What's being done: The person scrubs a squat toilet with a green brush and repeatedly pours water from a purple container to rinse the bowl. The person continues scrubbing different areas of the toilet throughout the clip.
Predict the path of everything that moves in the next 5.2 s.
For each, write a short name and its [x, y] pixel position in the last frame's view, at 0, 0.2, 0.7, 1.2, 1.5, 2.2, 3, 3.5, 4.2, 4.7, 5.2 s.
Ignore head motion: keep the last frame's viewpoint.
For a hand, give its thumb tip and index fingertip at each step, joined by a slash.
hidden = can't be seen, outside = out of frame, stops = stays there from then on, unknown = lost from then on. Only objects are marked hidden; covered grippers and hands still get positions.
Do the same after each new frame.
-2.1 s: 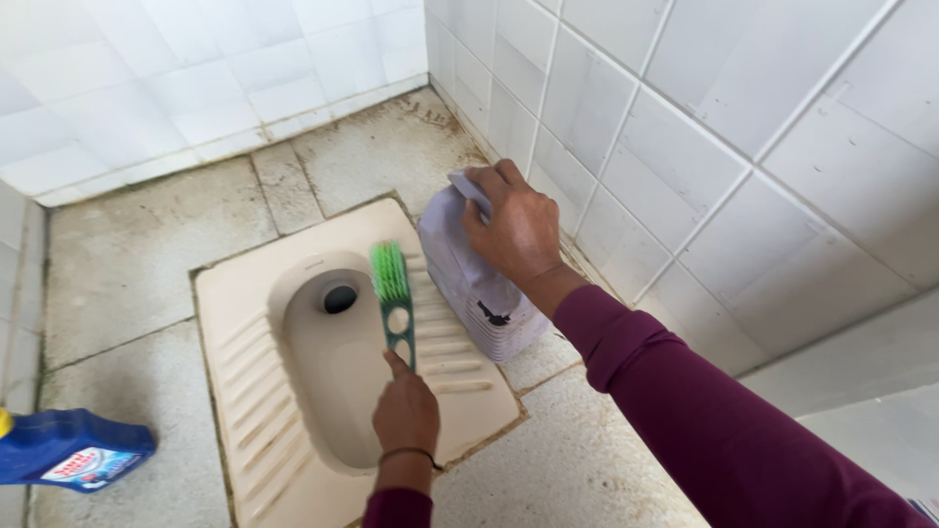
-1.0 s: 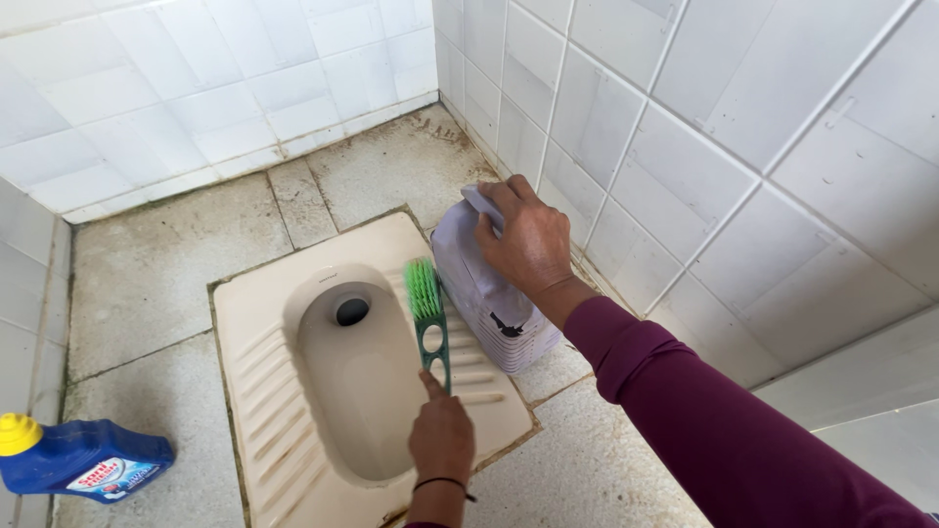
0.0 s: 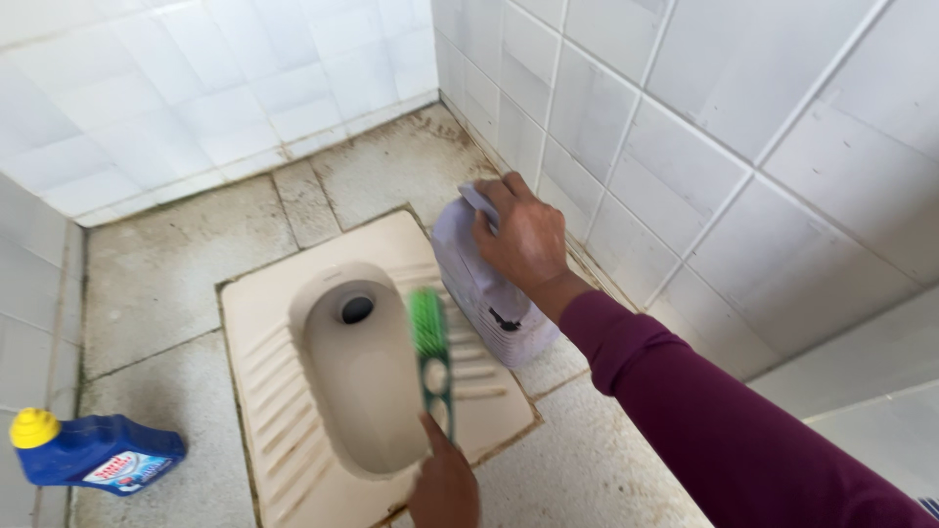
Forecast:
green scrub brush: [434, 361] [427, 364] [439, 374] [458, 380] [453, 366] [444, 358] [447, 396] [468, 407] [453, 395] [445, 381] [448, 383]
purple plastic container: [493, 285] [494, 280] [498, 284] [496, 283] [494, 285] [493, 279] [509, 269] stops
left hand: [462, 448]/[423, 414] [459, 458]/[419, 423] [461, 462]/[423, 427] [479, 470]/[441, 433] [484, 450]/[441, 416] [475, 445]/[434, 417] [463, 486]/[433, 447] [460, 492]/[431, 452] [467, 500]/[438, 460] [470, 487]/[442, 450] [474, 490]/[446, 451]
right hand: [482, 212]/[479, 186] [485, 212]/[482, 184] [486, 213]/[484, 187] [485, 214]/[483, 188] [482, 214]/[479, 188] [487, 210]/[495, 180] [504, 204]/[509, 174] stops

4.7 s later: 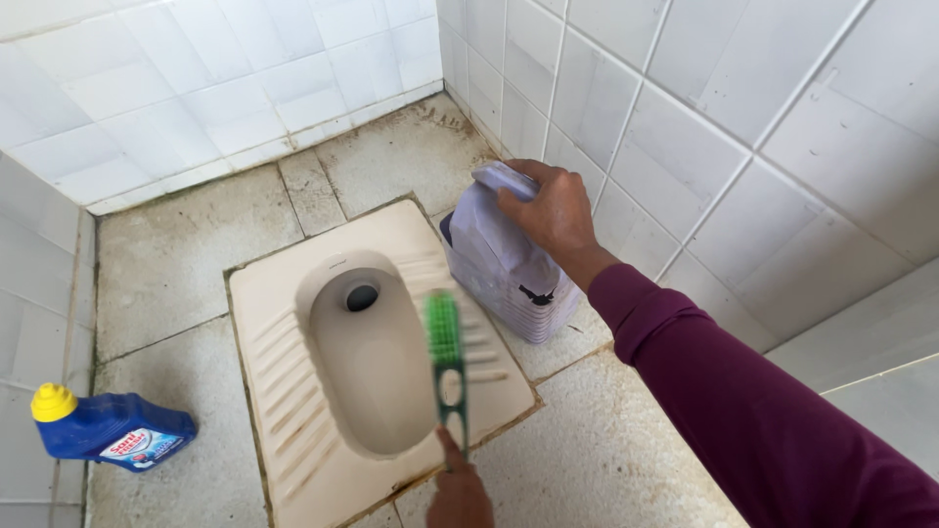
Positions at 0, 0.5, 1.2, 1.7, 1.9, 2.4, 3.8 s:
green scrub brush: [449, 371] [452, 373] [435, 349] [464, 361] [432, 353] [453, 357] [451, 350]
left hand: [473, 474]/[445, 437] [476, 476]/[450, 439] [455, 454]/[428, 414] [462, 456]/[441, 412] [460, 451]/[433, 416] [459, 449]/[438, 411] [461, 437]/[433, 400]

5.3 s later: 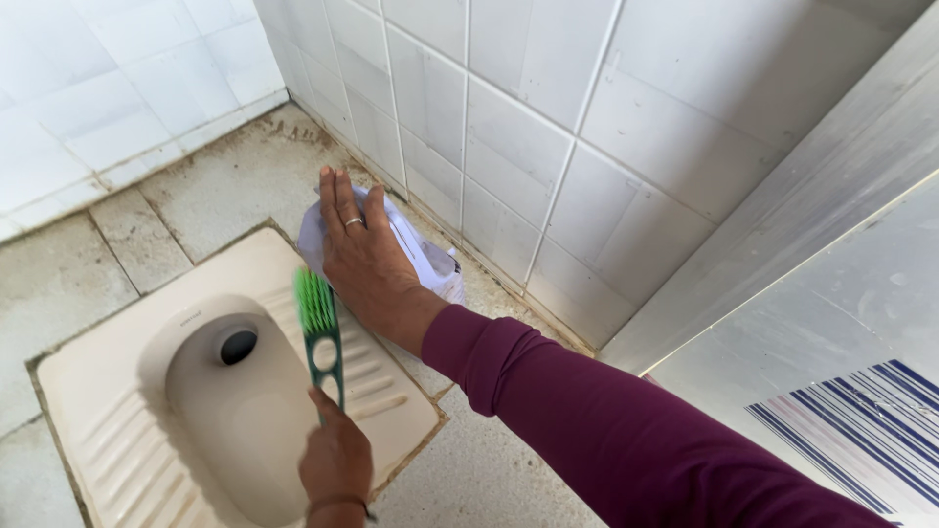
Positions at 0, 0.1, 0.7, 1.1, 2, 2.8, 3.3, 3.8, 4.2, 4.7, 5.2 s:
green scrub brush: [323, 340] [308, 324] [316, 325] [309, 312] [311, 321] [323, 328] [329, 347] [302, 356] [299, 349] [286, 346] [294, 331]
purple plastic container: [384, 267] [382, 269] [369, 302] [369, 291] [370, 287] [378, 278] [379, 286] [367, 281] stops
left hand: [340, 426]/[305, 391] [326, 394]/[292, 365] [347, 386]/[308, 366] [341, 369]/[299, 349] [336, 393]/[300, 365] [350, 403]/[316, 375] [355, 424]/[322, 393] [338, 418]/[294, 398] [338, 394]/[336, 390] [320, 376]/[309, 378] [267, 371]/[257, 342]
right hand: [348, 264]/[346, 211] [345, 263]/[344, 209] [355, 240]/[323, 220] [355, 231]/[340, 230] [352, 229]/[334, 224] [355, 224]/[342, 219] [359, 229]/[344, 225] [349, 263]/[328, 253] [328, 388]/[334, 396] [330, 402]/[319, 352] [342, 379]/[333, 336]

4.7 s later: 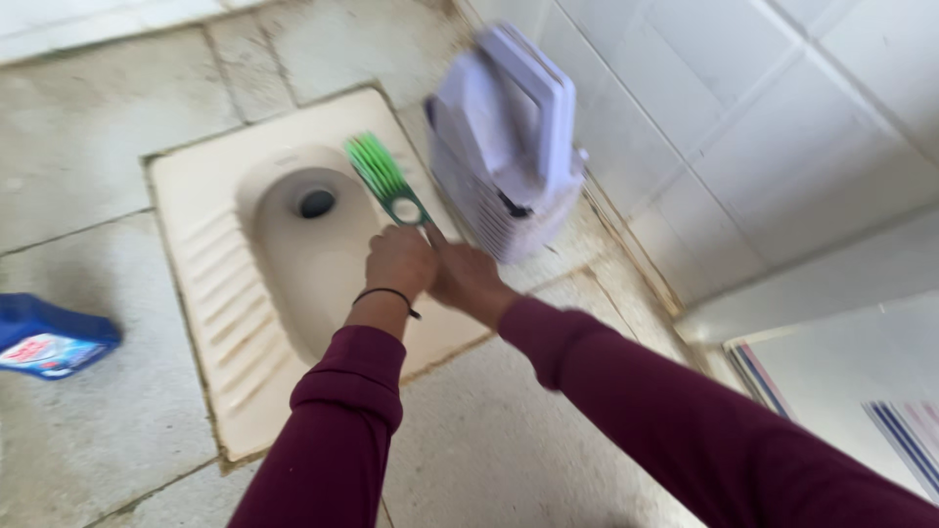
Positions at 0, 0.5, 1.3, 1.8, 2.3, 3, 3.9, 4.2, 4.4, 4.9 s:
green scrub brush: [402, 202] [409, 192] [394, 185] [389, 186] [424, 230] [437, 247] [449, 256] [453, 273] [483, 273] [447, 259]
left hand: [420, 243]/[408, 243] [380, 221]/[375, 191] [360, 233]/[348, 197] [359, 238]/[350, 199] [350, 252]/[346, 214] [347, 247]/[346, 214] stops
right hand: [430, 268]/[429, 218] [442, 251]/[442, 209] [432, 253]/[432, 206] [420, 257]/[424, 206] [454, 321]/[458, 267] [458, 331]/[469, 282] [478, 348]/[484, 303] [491, 360]/[490, 314] [514, 367]/[514, 321] [492, 350]/[484, 297]

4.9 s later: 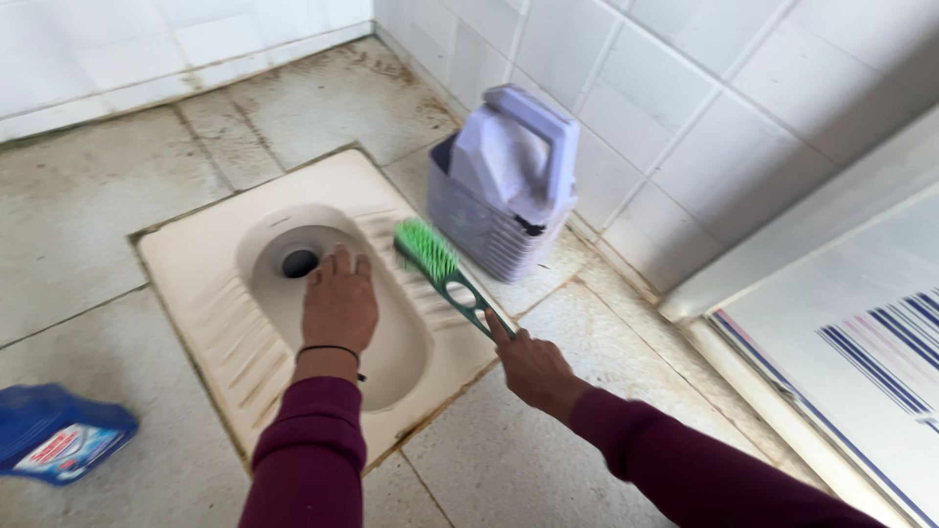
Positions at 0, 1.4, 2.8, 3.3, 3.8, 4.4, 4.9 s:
green scrub brush: [453, 285] [437, 253] [446, 290] [455, 268] [448, 297] [422, 328] [378, 277]
left hand: [360, 284]/[356, 257] [357, 254]/[349, 242] [357, 244]/[357, 245] [352, 246]/[352, 249] [359, 248]/[357, 255] [323, 248]/[327, 252] [312, 271]/[313, 275]
right hand: [511, 359]/[494, 313] [478, 315]/[469, 272] [497, 361]/[489, 338] [486, 332]/[485, 316] [517, 361]/[500, 341] [483, 336]/[496, 336] [431, 281]/[441, 283]

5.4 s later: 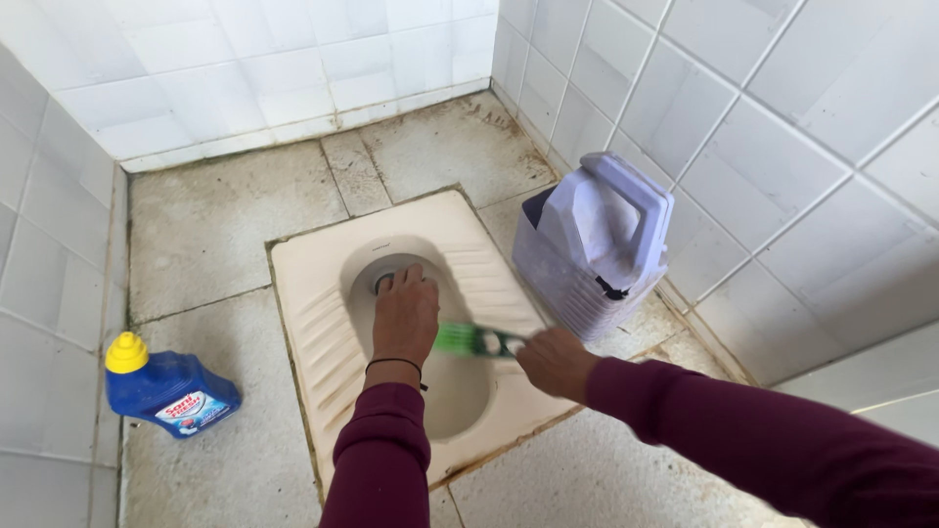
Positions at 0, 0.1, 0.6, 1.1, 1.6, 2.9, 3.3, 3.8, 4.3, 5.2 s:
green scrub brush: [483, 342] [494, 352] [499, 341] [519, 349] [522, 312] [459, 225] [450, 208] [334, 258] [363, 327] [380, 397]
left hand: [428, 306]/[426, 305] [429, 298]/[430, 303] [447, 299]/[449, 296] [444, 288]/[445, 284] [436, 301]/[439, 297] [415, 315]/[421, 308] [416, 313]/[422, 310] [395, 330]/[398, 329] [352, 366]/[346, 361] [355, 321]/[349, 327]
right hand: [530, 358]/[535, 362] [553, 370]/[558, 371] [559, 377]/[557, 371] [584, 399]/[577, 387] [567, 374]/[567, 366] [475, 284]/[486, 255] [466, 259]/[479, 237] [377, 300]/[378, 271] [427, 365]/[415, 331] [455, 454]/[440, 405]

